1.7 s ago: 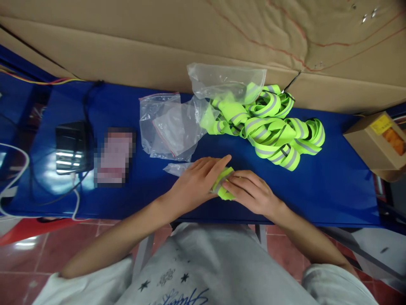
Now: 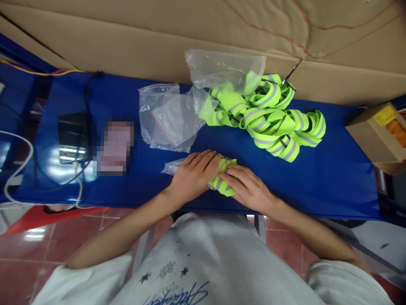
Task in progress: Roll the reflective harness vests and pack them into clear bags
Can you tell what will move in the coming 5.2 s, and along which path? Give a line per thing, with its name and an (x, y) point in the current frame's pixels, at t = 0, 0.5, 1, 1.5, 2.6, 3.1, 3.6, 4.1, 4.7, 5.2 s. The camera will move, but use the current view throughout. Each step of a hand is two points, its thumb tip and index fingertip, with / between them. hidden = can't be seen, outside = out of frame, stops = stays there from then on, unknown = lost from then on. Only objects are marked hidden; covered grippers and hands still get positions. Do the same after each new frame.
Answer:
rolled neon reflective vest: (223, 177) (226, 180) (237, 185) (209, 176) (219, 165) (219, 169) (215, 175) (218, 168) (210, 169) (207, 169)
clear zip bag: (178, 167) (219, 181) (236, 190) (207, 180) (218, 163) (218, 165) (215, 173) (219, 164) (210, 163) (210, 164)
left hand: (216, 171)/(222, 158) (238, 193)/(233, 173) (254, 193)/(248, 188) (235, 179)/(242, 150) (226, 154)/(232, 142) (228, 150)/(233, 150) (222, 143)/(228, 155) (226, 157)/(228, 144) (225, 154)/(226, 144) (223, 157)/(229, 146)
right hand: (229, 187)/(219, 176) (226, 181)/(226, 172) (243, 162)/(238, 160) (225, 167)/(223, 175) (240, 156)/(246, 154) (242, 164)/(241, 160) (243, 165)/(247, 168) (245, 158)/(251, 162) (241, 170)/(235, 162) (244, 178)/(237, 166)

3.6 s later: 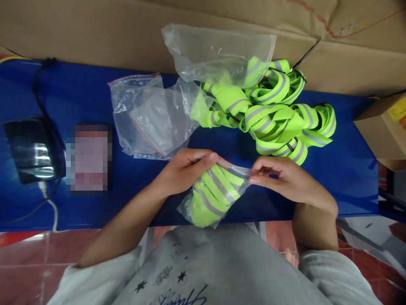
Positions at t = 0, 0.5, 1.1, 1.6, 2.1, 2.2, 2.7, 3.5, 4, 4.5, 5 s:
rolled neon reflective vest: (214, 195) (218, 187) (208, 188) (205, 189) (208, 183) (212, 186) (213, 186) (213, 188) (217, 188) (221, 183) (219, 189)
clear zip bag: (214, 191) (218, 181) (208, 180) (207, 182) (209, 176) (213, 179) (213, 180) (213, 182) (217, 183) (222, 178) (219, 184)
left hand: (221, 157)/(228, 168) (227, 175)/(227, 154) (225, 170)/(225, 154) (223, 174)/(229, 157) (219, 165)/(223, 159) (220, 164)/(224, 162) (222, 157)/(224, 157) (225, 160)/(227, 162) (227, 161)/(228, 156) (215, 149)/(214, 154) (220, 158)/(217, 159)
right hand: (247, 180)/(251, 181) (249, 173)/(256, 175) (245, 186)/(238, 179) (249, 196)/(240, 183) (245, 181)/(250, 179) (247, 178)/(254, 180) (247, 170)/(254, 174) (239, 168)/(244, 171) (238, 168)/(240, 169) (240, 164)/(243, 163) (237, 170)/(238, 170)

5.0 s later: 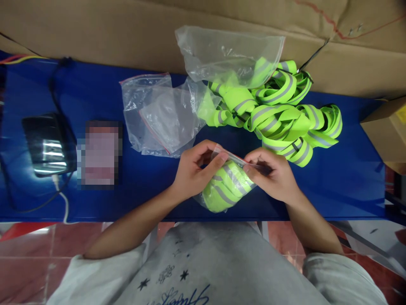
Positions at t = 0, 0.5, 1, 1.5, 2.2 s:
left hand: (227, 156)/(224, 157) (232, 161)/(230, 161) (233, 162)/(233, 163) (234, 167)/(234, 165) (228, 155)/(232, 156)

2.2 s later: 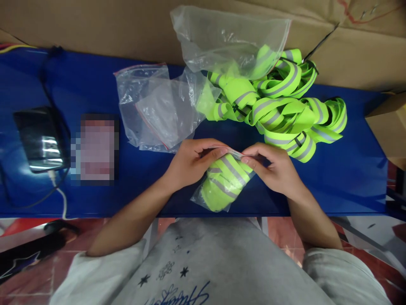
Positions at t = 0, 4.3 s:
rolled neon reflective vest: (224, 182) (222, 171)
right hand: (241, 160)/(240, 160) (244, 140)/(235, 146)

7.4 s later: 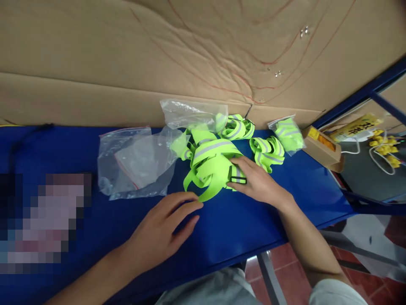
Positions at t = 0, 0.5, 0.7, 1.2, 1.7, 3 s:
neon reflective harness vest with black buckles: (213, 168) (218, 189) (210, 198) (208, 200) (203, 185) (216, 182)
left hand: (192, 215)/(202, 207) (192, 212)/(191, 188) (200, 224)/(192, 187) (175, 220)/(183, 198) (137, 199)/(133, 182) (205, 207)/(204, 190)
right hand: (226, 185)/(225, 165) (233, 199)/(222, 178) (229, 235)/(197, 194) (221, 186)/(219, 174) (216, 184)/(227, 156) (207, 205)/(204, 181)

